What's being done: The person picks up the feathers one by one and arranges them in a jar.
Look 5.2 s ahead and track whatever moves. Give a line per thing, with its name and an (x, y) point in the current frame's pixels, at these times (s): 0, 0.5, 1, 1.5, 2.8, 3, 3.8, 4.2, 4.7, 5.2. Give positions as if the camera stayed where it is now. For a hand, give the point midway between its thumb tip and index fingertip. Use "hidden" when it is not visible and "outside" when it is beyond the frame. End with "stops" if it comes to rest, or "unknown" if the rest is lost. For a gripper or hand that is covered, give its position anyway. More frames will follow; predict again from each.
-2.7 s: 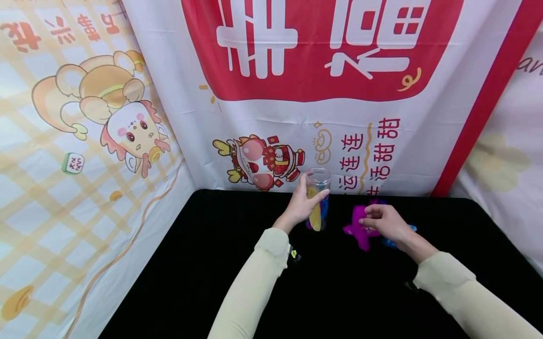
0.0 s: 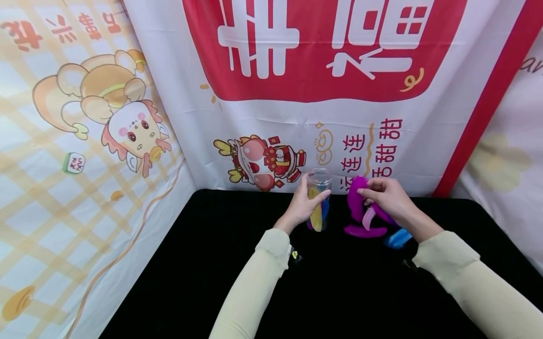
broad magenta feather: (356, 198) (354, 193) (350, 186) (345, 179) (338, 160) (336, 157) (327, 154) (325, 159) (324, 167) (324, 171)
right hand: (355, 191) (354, 186) (349, 179) (345, 172) (340, 157) (338, 154) (331, 149) (327, 154) (325, 162) (325, 165)

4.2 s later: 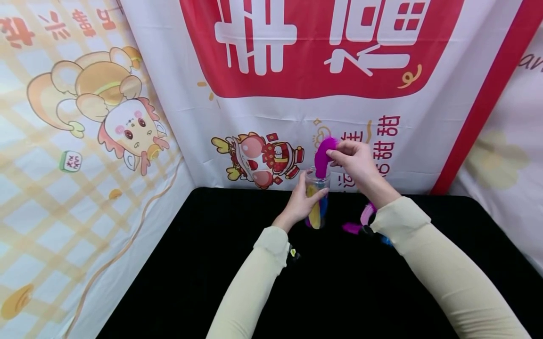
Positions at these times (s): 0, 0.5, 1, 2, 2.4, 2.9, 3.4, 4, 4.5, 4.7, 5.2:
broad magenta feather: (322, 156) (322, 165) (322, 168) hidden hidden hidden hidden hidden hidden hidden hidden
right hand: (324, 152) (323, 160) (323, 163) (331, 167) (339, 173) (348, 177) (361, 182) (377, 188) (384, 200) (388, 203) (397, 208)

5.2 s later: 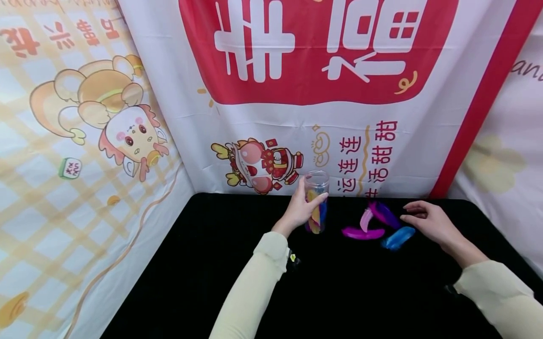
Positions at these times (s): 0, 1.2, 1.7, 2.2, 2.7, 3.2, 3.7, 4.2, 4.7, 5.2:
light blue feather: (398, 238) (398, 238) (395, 239) (392, 240) (389, 237) (390, 233) (390, 229) (387, 224) (386, 222) (384, 220)
right hand: (397, 211) (409, 228) (405, 230) (397, 230) (389, 231) (389, 229) (388, 223) (384, 216) (382, 211) (378, 207)

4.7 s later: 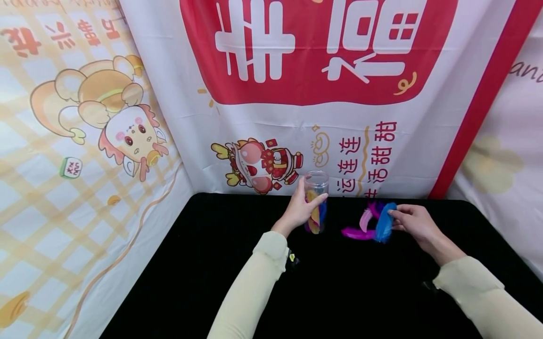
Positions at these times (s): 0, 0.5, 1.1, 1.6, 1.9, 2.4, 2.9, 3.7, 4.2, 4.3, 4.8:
light blue feather: (385, 222) (383, 220) (370, 208) (362, 201) (359, 199) (356, 194) (352, 185) (341, 172) (336, 163) (335, 160) (329, 159)
right hand: (382, 211) (377, 208) (367, 196) (360, 189) (359, 187) (356, 182) (351, 172) (342, 159) (336, 151) (335, 149) (329, 149)

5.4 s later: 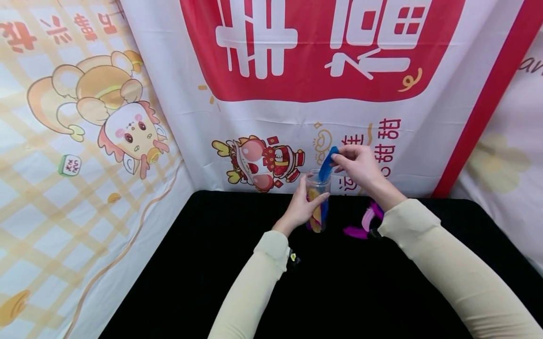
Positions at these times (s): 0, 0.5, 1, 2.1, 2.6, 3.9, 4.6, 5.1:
light blue feather: (327, 165) (325, 174) (323, 184) (319, 215) stops
right hand: (327, 155) (323, 161) (320, 167) (335, 176) (347, 185) (374, 218) (380, 229) (375, 230)

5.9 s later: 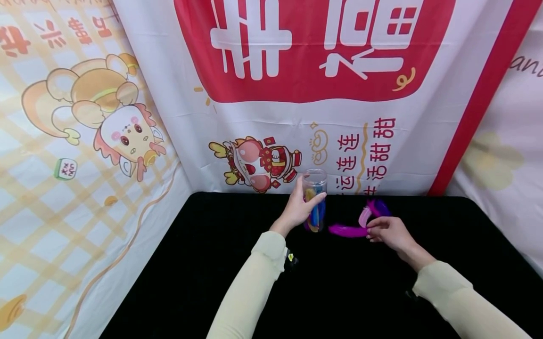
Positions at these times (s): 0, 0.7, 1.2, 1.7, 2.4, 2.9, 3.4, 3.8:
slender magenta feather: (348, 232) (342, 224) (333, 224) (334, 215) (336, 197) (337, 186) (335, 174) (331, 162)
right hand: (363, 228) (353, 214) (339, 209) (339, 198) (341, 178) (341, 167) (338, 153) (333, 140)

